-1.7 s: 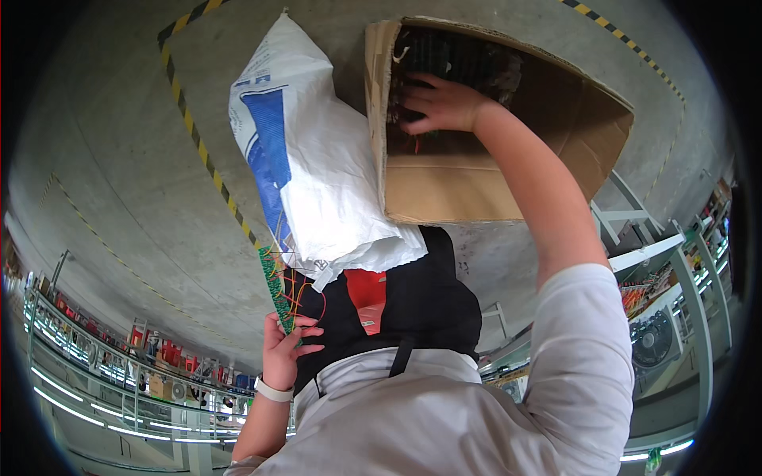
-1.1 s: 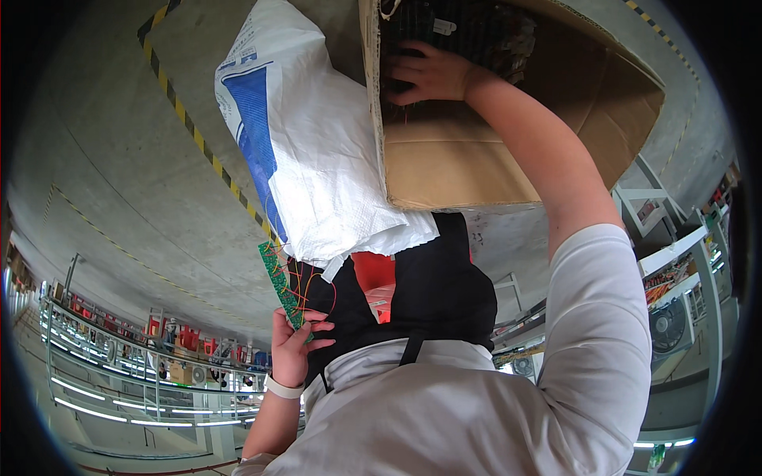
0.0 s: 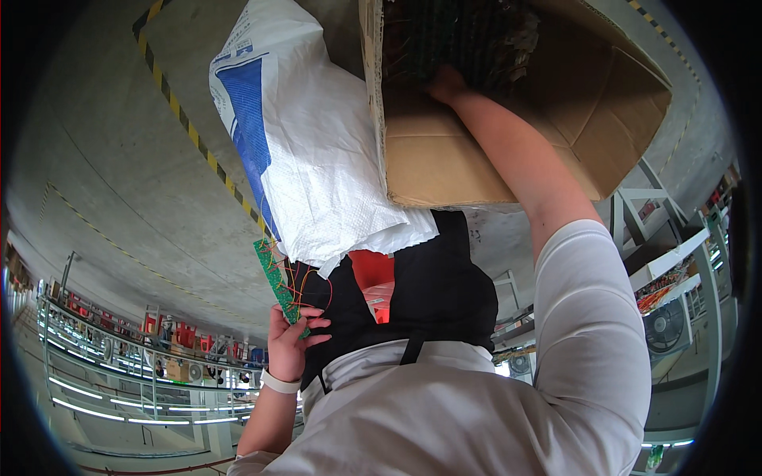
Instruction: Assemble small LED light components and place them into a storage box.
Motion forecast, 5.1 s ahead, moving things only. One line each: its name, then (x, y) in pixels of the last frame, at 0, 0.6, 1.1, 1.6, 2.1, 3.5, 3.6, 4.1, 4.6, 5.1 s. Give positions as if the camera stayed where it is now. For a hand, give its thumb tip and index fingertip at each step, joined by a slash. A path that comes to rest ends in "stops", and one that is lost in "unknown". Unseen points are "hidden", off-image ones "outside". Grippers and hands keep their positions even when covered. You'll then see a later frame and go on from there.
green circuit board with wired LEDs: (277, 283) (277, 282) (272, 278) (264, 275) (263, 277) (437, 393) (488, 402) (527, 90) (424, 69) hidden
small white plastic LED piece: hidden (457, 96) (514, 94) (570, 78) (561, 71) (484, 383) hidden hidden hidden hidden
left hand: (302, 317)/(297, 302) (300, 315)/(297, 303) (293, 311)/(292, 298) (285, 305)/(285, 290) (282, 308)/(279, 294) (379, 399)/(422, 387) (438, 419)/(496, 422) (244, 285)/(235, 271) (299, 337)/(299, 336) (247, 298)/(251, 297)
right hand: (418, 88)/(424, 70) (470, 103)/(466, 95) (531, 110)/(525, 100) (572, 93)/(564, 90) (565, 78)/(578, 76) (464, 399)/(449, 405) (498, 383)/(495, 390) (523, 94)/(529, 92) (416, 46)/(419, 41) (424, 104)/(427, 86)

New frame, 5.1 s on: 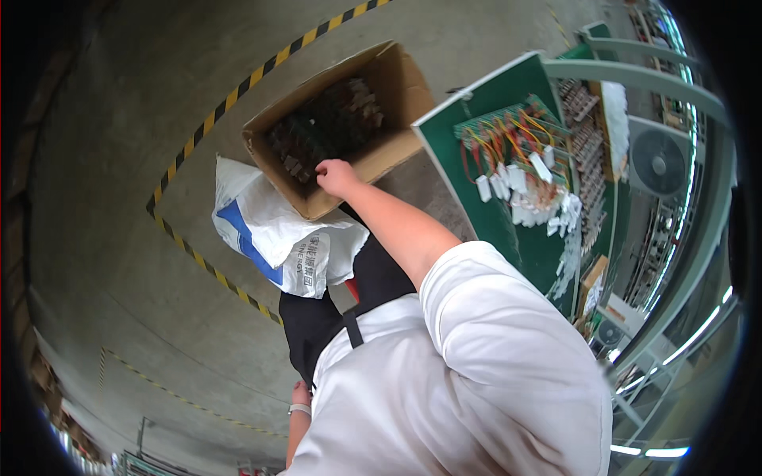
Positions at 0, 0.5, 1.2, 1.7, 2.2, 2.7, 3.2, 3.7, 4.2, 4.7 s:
small bunch of wired LED boards: (498, 133) (498, 133) (475, 117) (519, 183) (586, 177) (383, 132) (381, 113) (370, 99) (358, 109) (358, 105)
left hand: (302, 372)/(306, 373) (193, 308)/(196, 299) (309, 347)/(306, 342) (280, 344)/(280, 339) (273, 348)/(275, 343) (306, 350)/(309, 345) (364, 372)/(368, 369) (373, 382)/(377, 378) (378, 393)/(382, 389) (329, 375)/(333, 372)
right hand: (323, 175)/(323, 165) (488, 236)/(488, 217) (495, 127)/(483, 99) (531, 190)/(519, 163) (591, 201)/(596, 176) (400, 143)/(400, 123) (379, 117)/(380, 117) (369, 106)/(363, 97) (356, 127)/(349, 123) (303, 149)/(298, 146)

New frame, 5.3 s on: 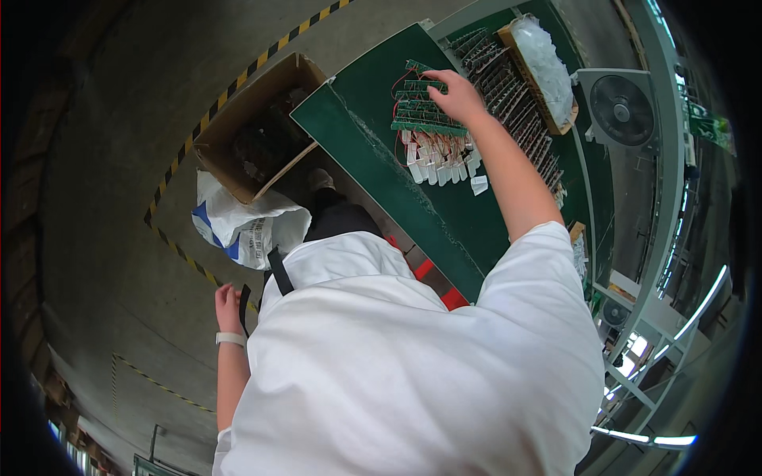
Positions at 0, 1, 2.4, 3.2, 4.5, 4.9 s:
large bunch of wired LED boards: (427, 109) (426, 127) (406, 129) (218, 170) (266, 122) (289, 123)
left hand: (233, 286)/(233, 282) (423, 119)/(424, 138) (449, 153)/(405, 145) (236, 156)/(245, 150) (261, 142)/(248, 135) (277, 138)/(274, 125)
right hand: (426, 91)/(423, 74) (432, 126)/(431, 125) (423, 184)/(442, 151) (262, 179)/(245, 162) (367, 107)/(362, 81) (360, 109)/(354, 87)

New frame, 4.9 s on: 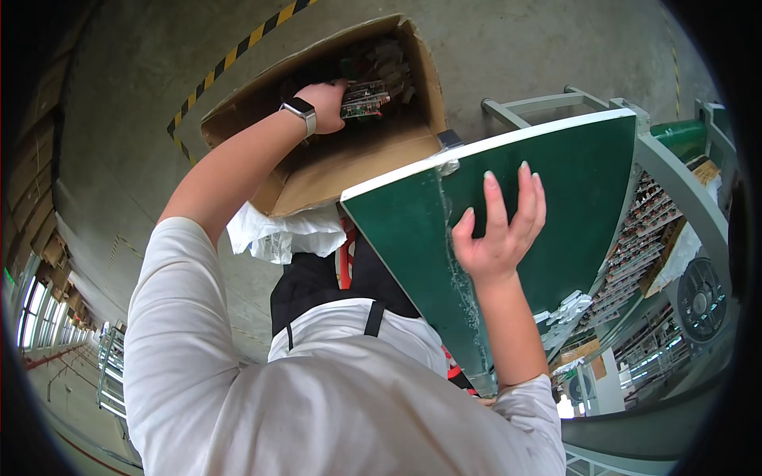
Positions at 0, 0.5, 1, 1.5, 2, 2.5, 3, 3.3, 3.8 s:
large bunch of wired LED boards: (363, 99) (386, 108) (386, 94) (381, 82) stops
left hand: (338, 118)/(340, 92) (377, 105)/(387, 99) (386, 97)/(396, 92) (363, 88)/(393, 87) (365, 92)/(345, 92) (344, 93)/(342, 91) (355, 87)/(349, 89) (346, 119)/(339, 118) (260, 280)/(262, 270)
right hand: (473, 207)/(486, 173) (473, 216)/(468, 174) (465, 221)/(463, 184) (469, 226)/(474, 187) (476, 226)/(490, 187) (473, 226)/(488, 188) (476, 224)/(495, 182) (478, 214)/(487, 172) (528, 215)/(555, 190)

